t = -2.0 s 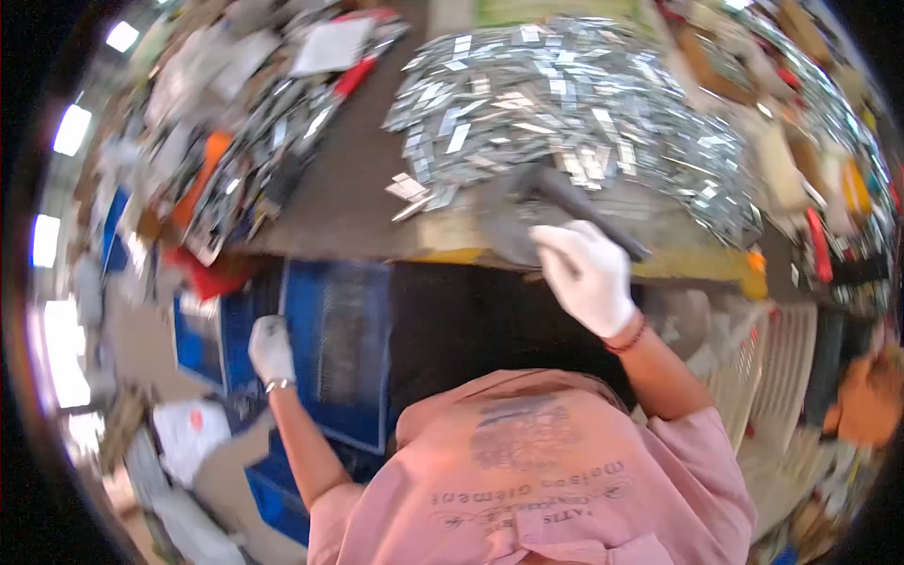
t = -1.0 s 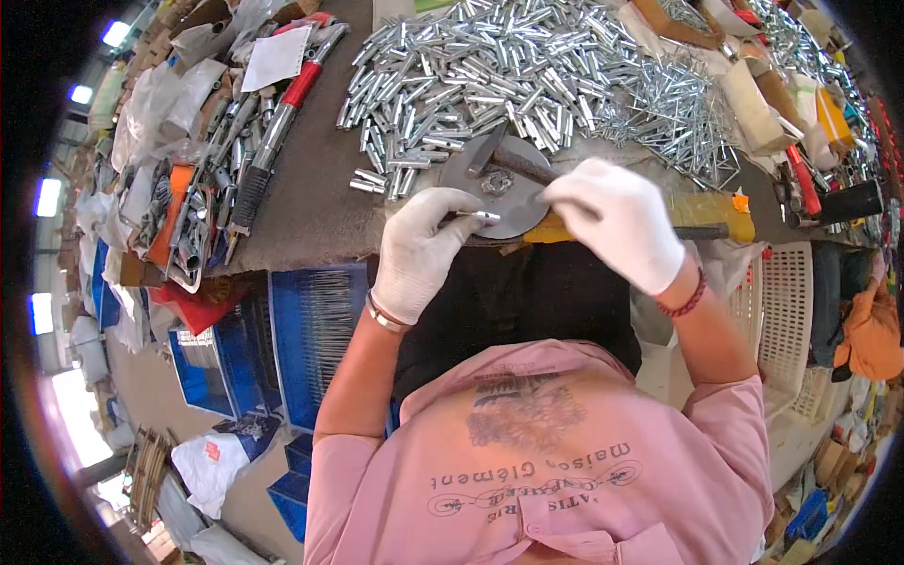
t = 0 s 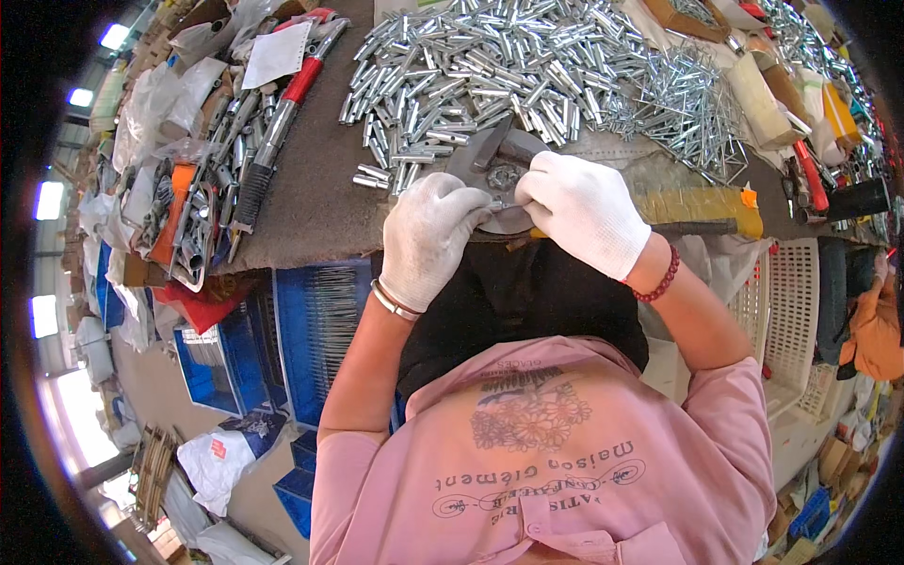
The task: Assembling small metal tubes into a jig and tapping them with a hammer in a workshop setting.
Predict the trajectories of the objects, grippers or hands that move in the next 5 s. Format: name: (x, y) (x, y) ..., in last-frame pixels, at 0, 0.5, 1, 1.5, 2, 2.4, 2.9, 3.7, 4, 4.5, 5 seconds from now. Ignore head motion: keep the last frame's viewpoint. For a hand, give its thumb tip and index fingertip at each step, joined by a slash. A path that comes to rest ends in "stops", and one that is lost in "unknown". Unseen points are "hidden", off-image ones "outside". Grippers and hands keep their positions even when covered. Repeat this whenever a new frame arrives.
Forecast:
hammer with dark handle: (517, 151) (517, 151) (517, 151) (517, 151) (517, 151) (517, 151) (517, 151) (517, 151) (526, 159) (536, 203) (537, 205)
thin steel rod: (508, 206) (501, 210) (530, 206) (532, 206) (533, 206) (535, 205) (540, 204) (502, 204) (532, 207) (529, 204) (537, 201)
right hand: (533, 203)/(532, 203) (514, 213)/(515, 210) (631, 144)/(634, 142) (637, 142)/(631, 137) (631, 145)/(630, 146) (632, 130)/(630, 129) (587, 159)/(580, 154) (517, 207)/(512, 204) (563, 186)/(548, 155) (591, 229)/(558, 197) (593, 238)/(559, 205)

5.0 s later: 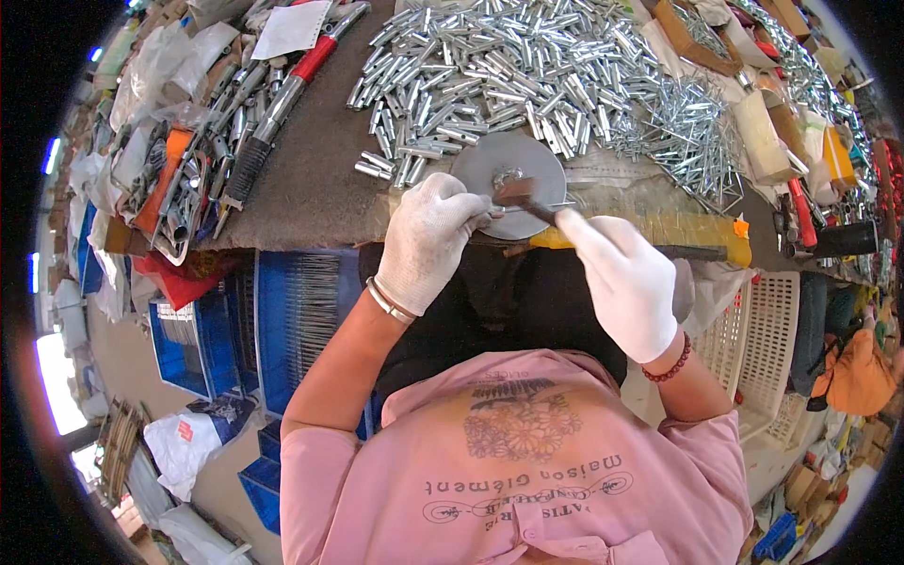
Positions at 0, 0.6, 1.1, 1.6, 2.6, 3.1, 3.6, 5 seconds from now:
hammer with dark handle: (542, 212) (559, 164) (550, 178) (554, 170) (541, 170) stops
short silver metal tube: (492, 210) hidden hidden (489, 211) (483, 218) (473, 221) (337, 311) hidden
thin steel rod: (537, 208) (532, 215) (528, 221) (534, 213) (514, 249) (494, 264) (376, 334) hidden
left hand: (479, 224)/(481, 212) (471, 210)/(502, 191) (470, 223)/(501, 211) (461, 217)/(486, 205) (468, 230)/(471, 208) (483, 250)/(457, 208) (348, 320)/(337, 305) (249, 251)/(248, 249)
right hand: (591, 250)/(564, 214) (590, 193)/(572, 161) (548, 228)/(556, 221) (584, 203)/(573, 160) (529, 267)/(529, 258) (505, 298)/(497, 281) (572, 184)/(559, 154) (571, 218)/(553, 196)

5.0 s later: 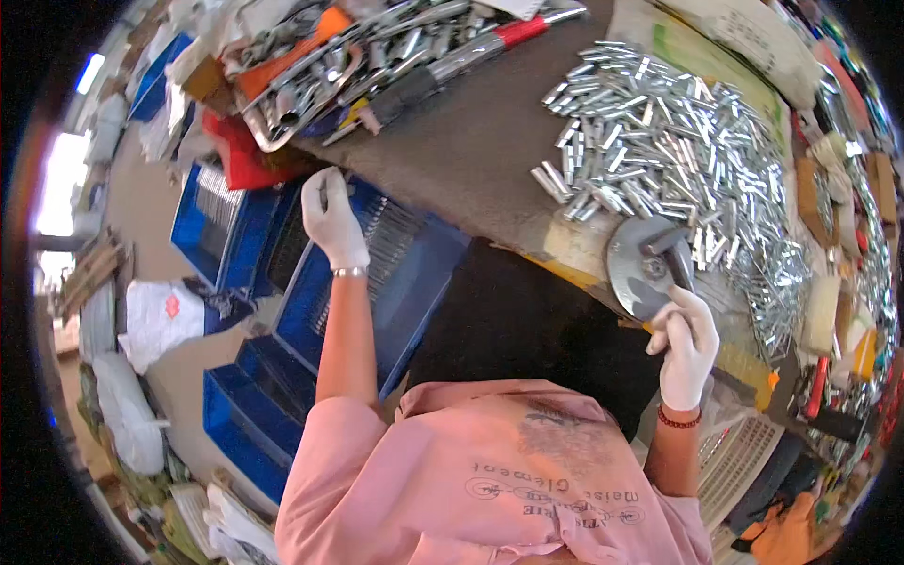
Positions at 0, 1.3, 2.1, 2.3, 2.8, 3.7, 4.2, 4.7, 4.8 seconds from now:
short silver metal tube: (547, 185) (613, 278) stops
thin steel rod: hidden hidden (634, 288) (634, 289) (648, 299) (654, 300) (637, 290) (644, 295) (645, 297)
left hand: (342, 173)/(340, 170) (610, 282)/(618, 275) stops
right hand: (672, 315)/(669, 290) (757, 312)/(759, 305) (650, 298)/(649, 298) (648, 294)/(647, 295) (730, 296)/(730, 292) (725, 279)/(726, 281) (650, 293)/(650, 293) (640, 294)/(645, 293) (639, 293)/(644, 292)

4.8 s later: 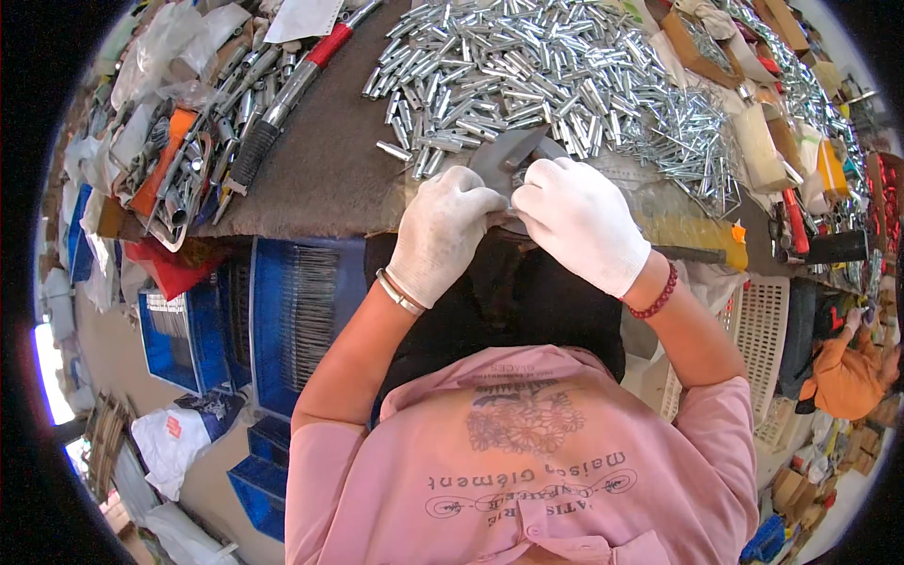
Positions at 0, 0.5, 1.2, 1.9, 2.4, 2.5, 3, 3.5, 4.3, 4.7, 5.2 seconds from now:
hammer with dark handle: (542, 157) (568, 172) (562, 213) (612, 199) (567, 171) stops
short silver metal tube: (504, 212) (504, 211) (501, 211) (503, 212) (504, 217) (504, 216) (496, 222) (345, 249) hidden hidden hidden
thin steel rod: (539, 214) (550, 217) (543, 216) (548, 211) (549, 224) (538, 225) (517, 265) (384, 296) hidden hidden hidden
left hand: (496, 222)/(496, 212) (497, 219)/(493, 210) (492, 221)/(491, 210) (491, 225)/(493, 212) (492, 226)/(494, 213) (491, 225)/(495, 212) (493, 243)/(473, 196) (350, 267)/(336, 237) (308, 266)/(300, 264) (309, 259)/(297, 263) (249, 230)/(244, 227)
right hand: (527, 214)/(530, 210) (597, 205)/(586, 167) (591, 246)/(570, 207) (615, 252)/(618, 192) (583, 210)/(586, 188) (560, 236)/(570, 230) (525, 297)/(519, 283) (562, 215)/(538, 190) (572, 212)/(575, 216) (569, 219)/(566, 219) (548, 230)/(559, 229)

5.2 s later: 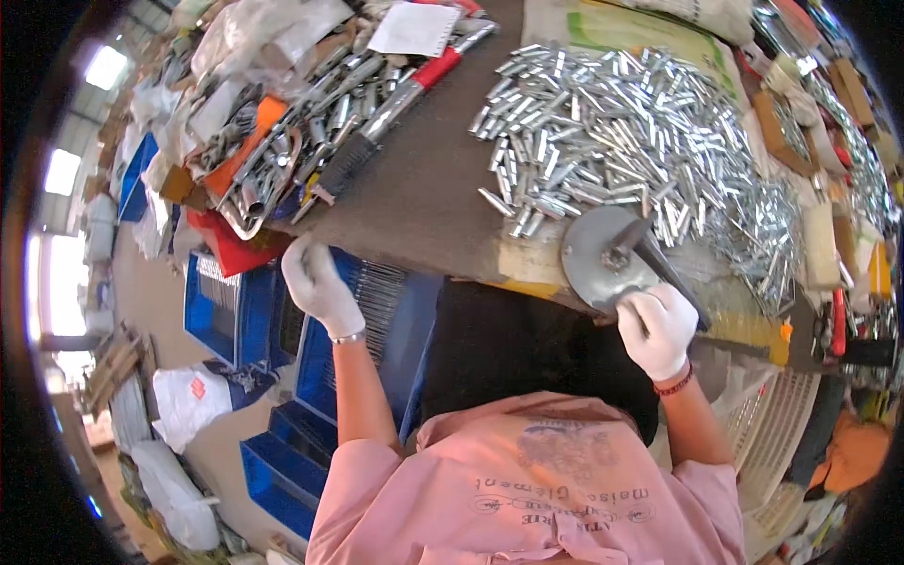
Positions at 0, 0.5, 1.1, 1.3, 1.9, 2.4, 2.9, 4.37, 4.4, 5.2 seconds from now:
short silver metal tube: (496, 202) (474, 216) (574, 281) (568, 282) (581, 276) (582, 276) (578, 285) stops
left hand: (322, 240)/(317, 236) (470, 222)/(467, 212) (575, 288)/(572, 282) (571, 288)/(567, 279) (574, 284)/(575, 271) (568, 283)/(572, 274) (568, 289)/(572, 283) (576, 289)/(575, 284) (576, 289)/(574, 283) (567, 290)/(571, 278)
right hand: (618, 304)/(629, 306) (634, 349)/(646, 347) (741, 275)/(740, 276) (737, 272)/(738, 276) (630, 290)/(632, 288) (620, 286)/(615, 285) (696, 261)/(693, 256) (626, 286)/(626, 263) (638, 282)/(640, 252) (650, 298)/(647, 254)

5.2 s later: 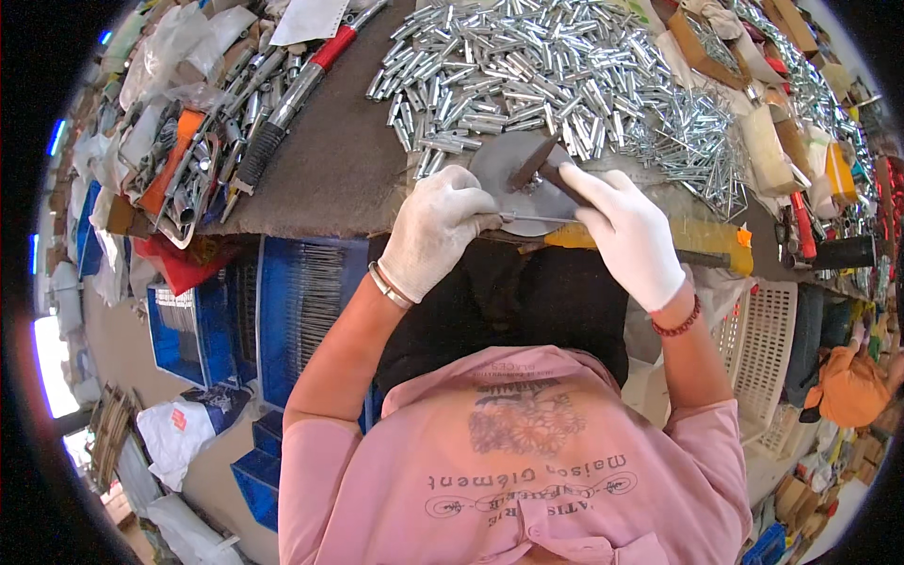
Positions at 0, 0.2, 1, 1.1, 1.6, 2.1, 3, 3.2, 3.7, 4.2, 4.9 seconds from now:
short silver metal tube: (501, 218) (501, 217) (422, 220) (363, 234) hidden hidden hidden hidden hidden hidden hidden
short silver metal tube: hidden hidden hidden hidden hidden hidden (443, 161) (430, 162) (501, 208) (500, 209) (497, 219)
thin steel rod: (544, 219) (538, 224) (457, 284) (407, 280) hidden hidden hidden hidden hidden hidden hidden
thin steel rod: hidden hidden hidden hidden hidden hidden hidden hidden hidden (535, 214) (514, 219)
left hand: (492, 227)/(492, 213) (491, 227)/(493, 215) (436, 247)/(407, 212) (377, 254)/(353, 231) (318, 265)/(306, 265) (272, 270)/(271, 273) (432, 167)/(435, 153) (431, 175)/(426, 159) (497, 217)/(494, 207) (493, 217)/(492, 207) (484, 230)/(488, 218)
right hand: (580, 219)/(566, 173) (560, 237)/(569, 227) (533, 276)/(523, 225) (587, 220)/(576, 179) (602, 211)/(590, 185) (581, 219)/(563, 205) (586, 233)/(588, 222) (709, 209)/(703, 195) (642, 181)/(644, 179) (557, 220)/(554, 216) (540, 225)/(527, 224)

